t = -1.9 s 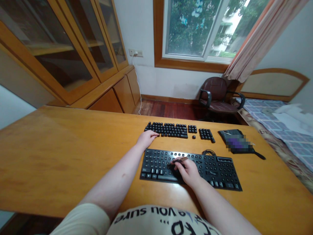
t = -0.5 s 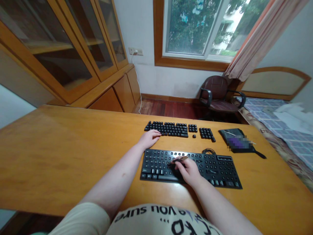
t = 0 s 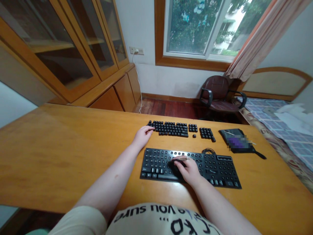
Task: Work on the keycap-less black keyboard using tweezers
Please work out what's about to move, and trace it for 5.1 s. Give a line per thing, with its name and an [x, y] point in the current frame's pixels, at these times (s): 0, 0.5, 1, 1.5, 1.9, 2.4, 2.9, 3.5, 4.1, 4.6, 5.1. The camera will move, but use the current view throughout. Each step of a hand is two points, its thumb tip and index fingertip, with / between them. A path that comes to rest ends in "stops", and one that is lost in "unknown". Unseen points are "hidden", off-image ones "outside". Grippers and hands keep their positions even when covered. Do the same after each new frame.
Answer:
metal tweezers: [180, 159] [173, 164] [170, 167] [179, 157] [179, 163] [180, 167] [179, 169] [188, 156] stops
black keycap: hidden hidden hidden hidden [166, 163] [169, 164] [168, 167] [151, 136] [155, 136] [156, 135] [156, 134]
left hand: [152, 132]/[155, 130] [152, 165]/[149, 151] [165, 174]/[169, 166] [166, 172]/[168, 161] [166, 166]/[168, 161] [170, 165]/[168, 163] [170, 172]/[172, 166] [153, 139]/[154, 137] [156, 138]/[156, 137] [156, 136]/[157, 135] [155, 136]/[158, 133]
right hand: [176, 162]/[173, 161] [169, 169]/[167, 169] [169, 171]/[166, 171] [175, 160]/[172, 163] [175, 164]/[169, 164] [176, 167]/[170, 166] [175, 168]/[170, 168] [184, 158]/[179, 163] stops

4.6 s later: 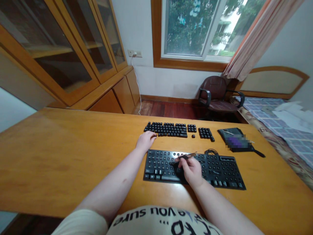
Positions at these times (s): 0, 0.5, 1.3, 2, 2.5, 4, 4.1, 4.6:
left hand: [156, 137]/[156, 136] [155, 137]/[157, 134] [156, 139]/[159, 137] [156, 138]/[159, 136] [146, 133]/[146, 128] [149, 135]/[145, 127] stops

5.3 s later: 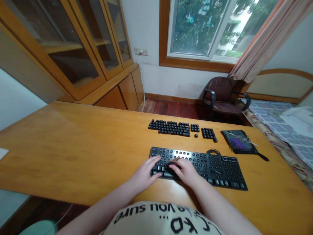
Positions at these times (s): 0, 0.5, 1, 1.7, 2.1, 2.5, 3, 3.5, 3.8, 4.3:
metal tweezers: [175, 161] [173, 161] [171, 167] [171, 162] [182, 156] [181, 157] [175, 166] [176, 168] [178, 165] [179, 162]
black keycap: [163, 168] [163, 168] [163, 168] [163, 168] [163, 168] [163, 168] [164, 167] [164, 165] [157, 146] [153, 135]
left hand: [159, 173]/[161, 158] [161, 174]/[164, 158] [161, 169]/[164, 161] [164, 172]/[167, 161] [164, 172]/[166, 158] [165, 169]/[165, 158] [164, 168]/[166, 162] [162, 165]/[164, 164] [156, 147]/[158, 146] [153, 138]/[155, 135]
right hand: [170, 166]/[170, 167] [169, 166]/[170, 168] [169, 170]/[167, 171] [171, 166]/[168, 166] [177, 160]/[174, 162] [176, 160]/[173, 162] [172, 168]/[167, 168] [171, 171]/[167, 170] [173, 167]/[169, 166] [174, 164]/[170, 163]

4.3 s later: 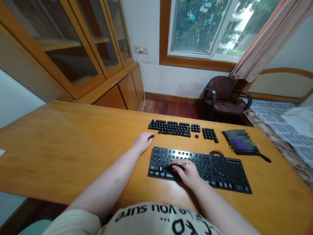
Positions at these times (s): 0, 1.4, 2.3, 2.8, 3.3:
left hand: [152, 139]/[155, 136] [149, 135]/[149, 131] [149, 136]/[150, 130] [151, 136]/[152, 134] [153, 137]/[152, 134]

